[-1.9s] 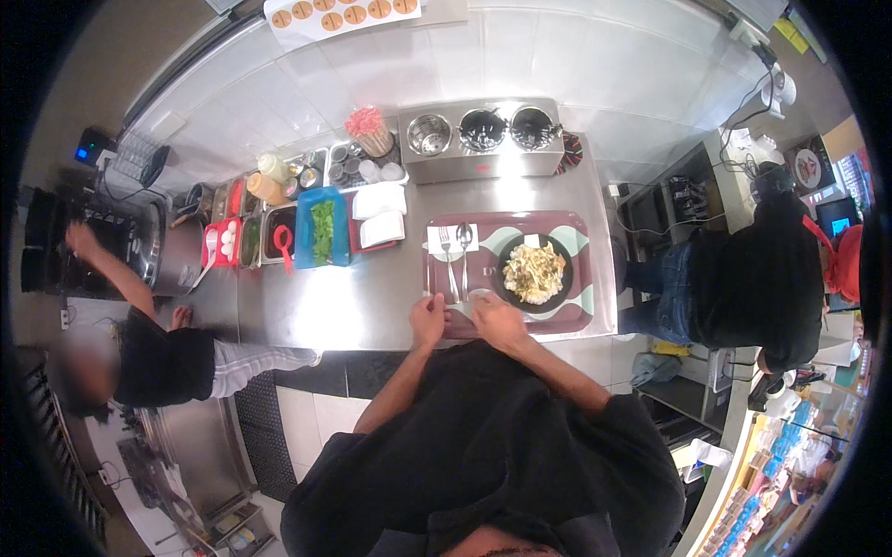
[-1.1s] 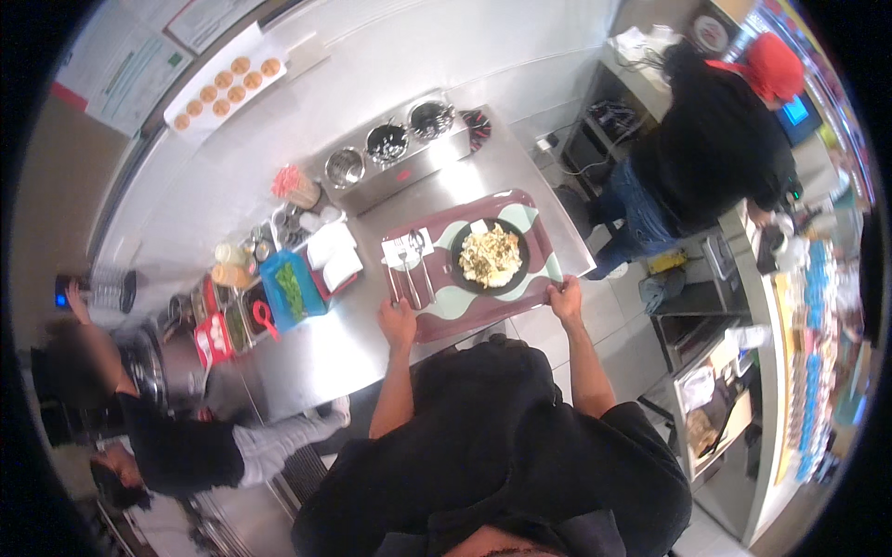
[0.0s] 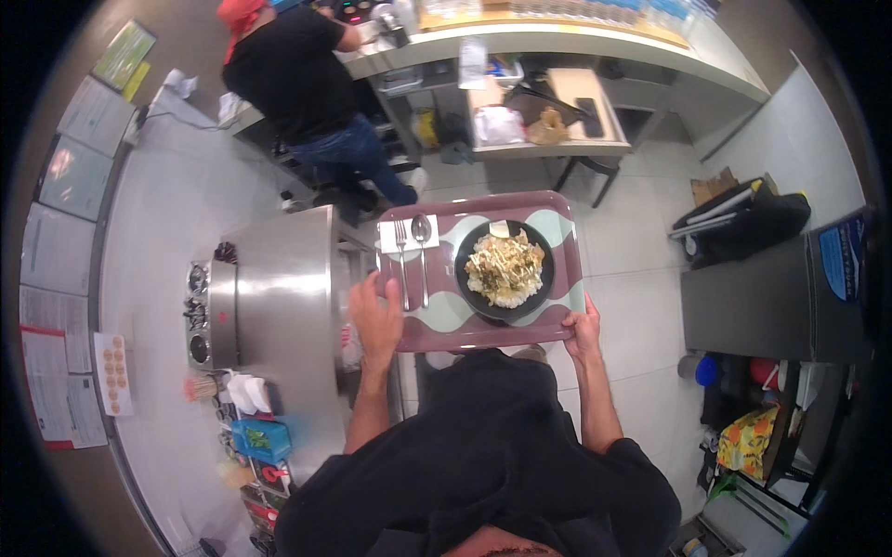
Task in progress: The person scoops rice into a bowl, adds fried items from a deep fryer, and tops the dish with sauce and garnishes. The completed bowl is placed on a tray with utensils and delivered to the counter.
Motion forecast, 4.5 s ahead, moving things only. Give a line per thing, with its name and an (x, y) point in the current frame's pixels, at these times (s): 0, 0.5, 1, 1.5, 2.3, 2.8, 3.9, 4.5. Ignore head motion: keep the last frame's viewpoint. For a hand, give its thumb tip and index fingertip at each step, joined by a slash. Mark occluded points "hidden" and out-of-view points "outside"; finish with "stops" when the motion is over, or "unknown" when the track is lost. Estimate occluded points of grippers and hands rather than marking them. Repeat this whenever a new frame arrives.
maroon patterned serving tray: (481, 272) (616, 249) (673, 203) (706, 151) (736, 105) (722, 81) (709, 69) (694, 45)
black bowl of topped rice: (505, 269) (653, 244) (705, 190) (740, 130) (753, 96) (738, 72) (724, 58) (706, 32)
left hand: (397, 284)/(385, 278) (614, 233)/(606, 237) (688, 161)/(680, 162) (734, 149)/(725, 147) (766, 107)/(764, 117) (707, 94)/(697, 97) (664, 155)/(655, 164) (677, 169)/(674, 181)
right hand: (566, 319)/(571, 287) (670, 318)/(678, 291) (714, 276)/(721, 260) (742, 210)/(747, 202) (772, 145)/(772, 139) (753, 115)/(754, 111) (747, 86)/(747, 89) (708, 58)/(718, 65)

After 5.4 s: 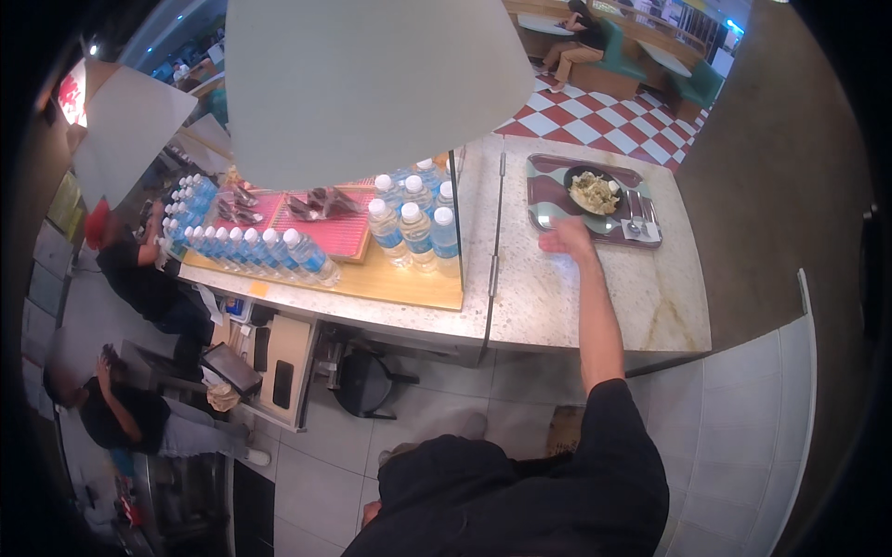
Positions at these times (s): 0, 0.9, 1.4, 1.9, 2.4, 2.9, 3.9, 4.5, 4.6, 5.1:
black order pager: hidden hidden hidden (559, 122) (570, 147) (605, 169) (255, 511) (165, 402) (145, 334) (184, 165)
left hand: (388, 503)/(388, 497) (384, 497)/(385, 495) (378, 496)/(383, 495) (377, 508)/(377, 507) (380, 506)/(380, 508) (377, 514)/(382, 517) (260, 507)/(270, 502) (202, 438)/(204, 436) (198, 424)/(201, 423) (236, 474)/(242, 481)
right hand: (552, 218)/(551, 224) (595, 185)/(591, 186) (597, 181)/(591, 186) (590, 164)/(587, 171) (584, 143)/(582, 150) (616, 182)/(620, 176) (261, 503)/(254, 500) (170, 399)/(167, 396) (148, 331)/(145, 326) (178, 163)/(183, 159)

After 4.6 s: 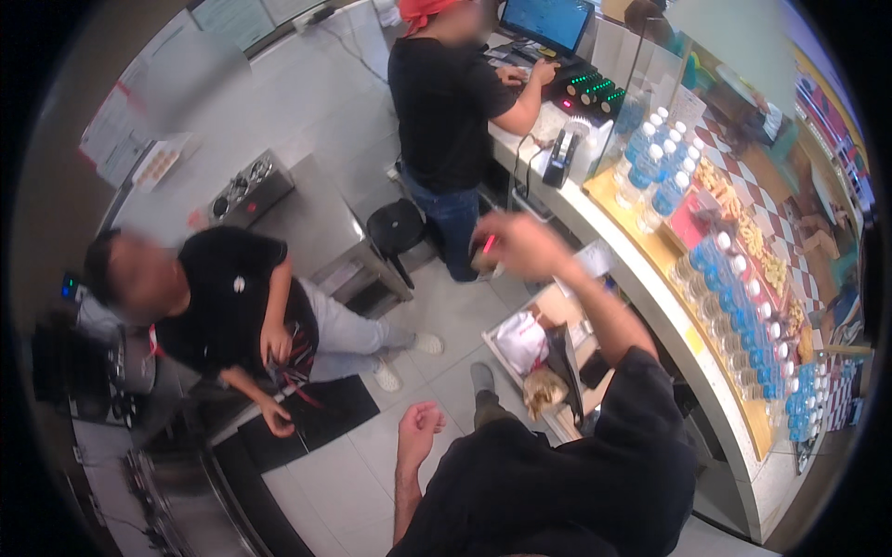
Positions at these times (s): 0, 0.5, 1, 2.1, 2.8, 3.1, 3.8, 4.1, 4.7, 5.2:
black order pager: (486, 252) (617, 69) (618, 96) hidden hidden hidden hidden hidden hidden hidden
left hand: (435, 411)/(434, 406) (394, 453)/(393, 461) (400, 400)/(395, 409) (425, 491)/(424, 484) (428, 540)/(431, 533) (372, 501)/(374, 497) (279, 463)/(287, 466) (283, 465)/(290, 467) (247, 475)/(256, 476) (255, 506)/(261, 506)
right hand: (497, 253)/(492, 235) (617, 61)/(620, 63) (615, 97)/(617, 95) (462, 195)/(468, 191) (352, 464)/(351, 453) (317, 441)/(320, 430) (251, 385)/(256, 379) (239, 396)/(244, 389) (208, 425)/(211, 420) (181, 498)/(182, 496)

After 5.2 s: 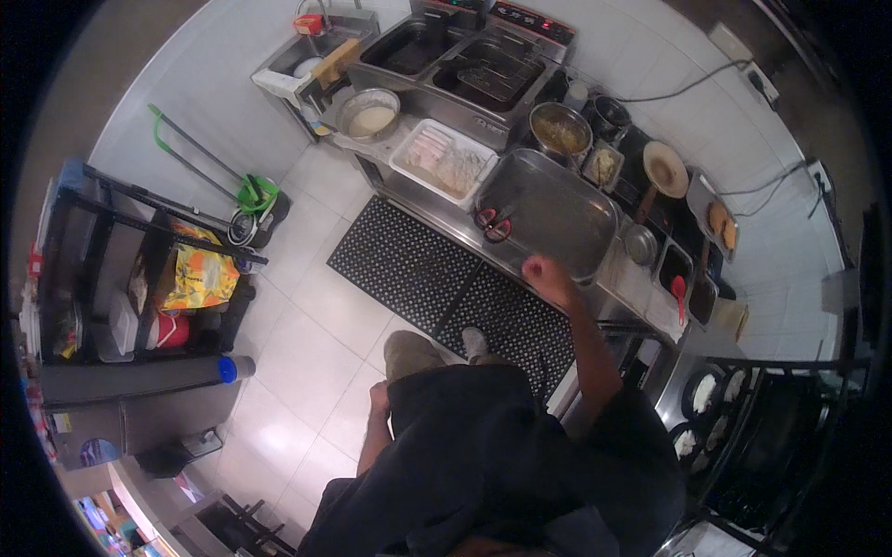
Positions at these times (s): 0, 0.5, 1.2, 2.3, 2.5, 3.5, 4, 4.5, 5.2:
small metal tongs: hidden hidden hidden (581, 92) (579, 93) (441, 171) (425, 153) (426, 153) (383, 116)
floured crab stick: hidden hidden hidden hidden hidden hidden hidden (414, 158) (370, 107)
left hand: (398, 388)/(395, 390) (350, 351)/(350, 348) (330, 245)/(332, 248) (321, 269)/(322, 277) (320, 282)/(316, 289) (301, 187)/(301, 193) (308, 154)/(311, 161) (321, 139)/(325, 144) (344, 138)/(345, 145)
right hand: (520, 270)/(523, 268) (479, 195)/(486, 211) (585, 70)/(594, 79) (579, 79)/(584, 77) (579, 85)/(585, 84) (442, 178)/(453, 178) (430, 163)/(435, 158) (435, 163)/(439, 160) (386, 118)/(395, 121)

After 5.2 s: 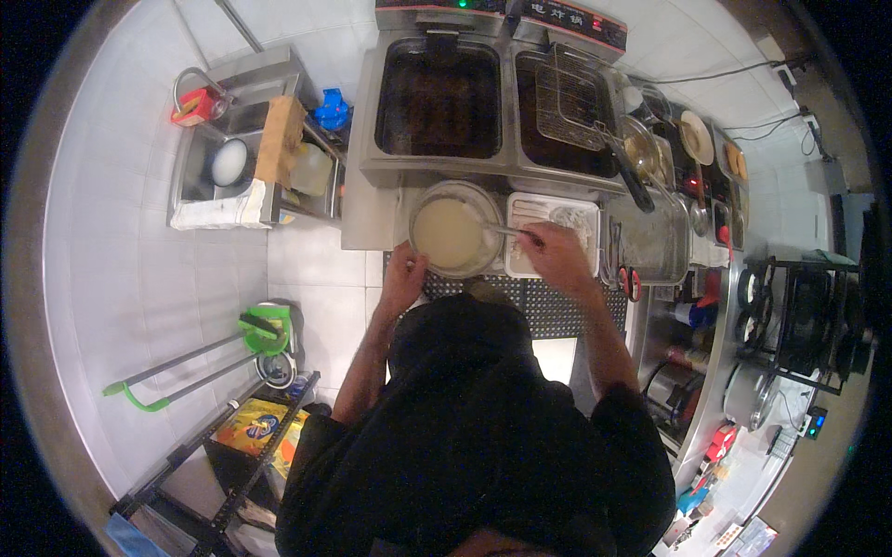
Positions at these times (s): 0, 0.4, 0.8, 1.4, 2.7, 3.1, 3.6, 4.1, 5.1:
small metal tongs: (509, 231) (464, 228) (485, 140) (489, 130) (509, 138) (560, 236) (560, 231) (453, 186) (475, 108)
metal bowl of batter: (454, 230) (453, 220) (436, 142) (393, 201) (383, 246) (387, 240) (393, 238) (413, 200) (377, 193)
floured crab stick: (481, 223) (465, 182) (440, 124) (469, 122) (459, 111) hidden hidden hidden hidden
floured crab stick: hidden hidden hidden hidden hidden hidden hidden (426, 183) (444, 100)
left hand: (421, 255)/(423, 258) (421, 250)/(415, 258) (403, 184)/(401, 196) (360, 241)/(367, 245) (357, 288)/(359, 291) (353, 280)/(358, 284) (361, 280)/(362, 285) (383, 240)/(384, 250) (352, 236)/(358, 236)
right hand: (523, 237)/(528, 232) (476, 233)/(486, 231) (506, 147)/(510, 139) (502, 133)/(508, 133) (532, 157)/(539, 156) (557, 245)/(561, 237) (569, 232)/(568, 223) (479, 189)/(486, 186) (492, 113)/(494, 109)

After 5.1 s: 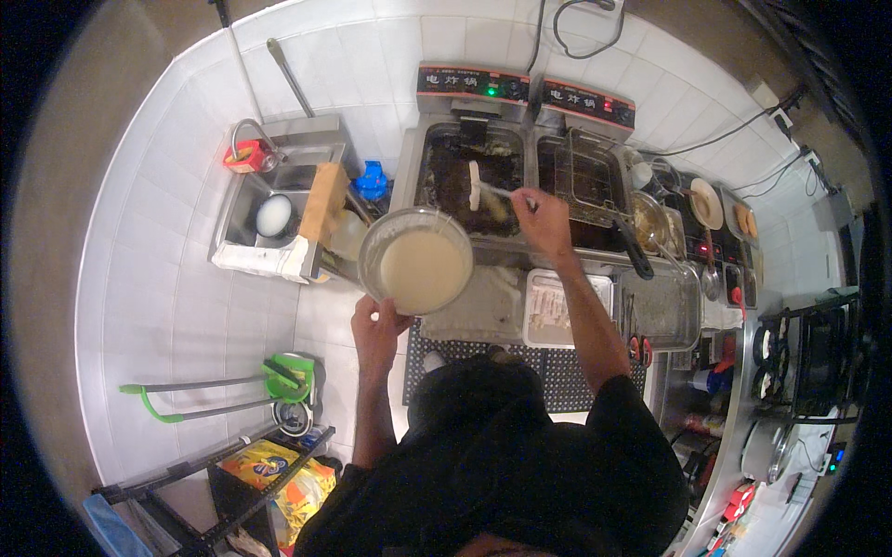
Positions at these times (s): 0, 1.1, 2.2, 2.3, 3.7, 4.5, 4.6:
small metal tongs: (500, 192) (530, 212) (574, 283) (569, 276) (510, 210) (484, 173) (488, 178)
metal bowl of batter: (415, 262) (408, 294) (415, 295) (417, 291) (400, 280) (379, 319) (380, 320)
floured crab stick: (474, 185) (496, 214) (496, 214) (496, 214) hidden hidden hidden
floured crab stick: hidden hidden (549, 261) (541, 254) (488, 203) (475, 178) (477, 178)
left hand: (389, 298)/(394, 298) (381, 333)/(383, 332) (386, 331)/(389, 332) (389, 328)/(392, 329) (374, 318)/(377, 318) (362, 360)/(370, 363) (364, 359)/(371, 363)
right hand: (515, 197)/(517, 193) (545, 227)/(552, 226) (590, 294)/(592, 289) (590, 289)/(592, 284) (525, 214)/(526, 212) (489, 183)/(485, 176) (492, 185)/(490, 177)

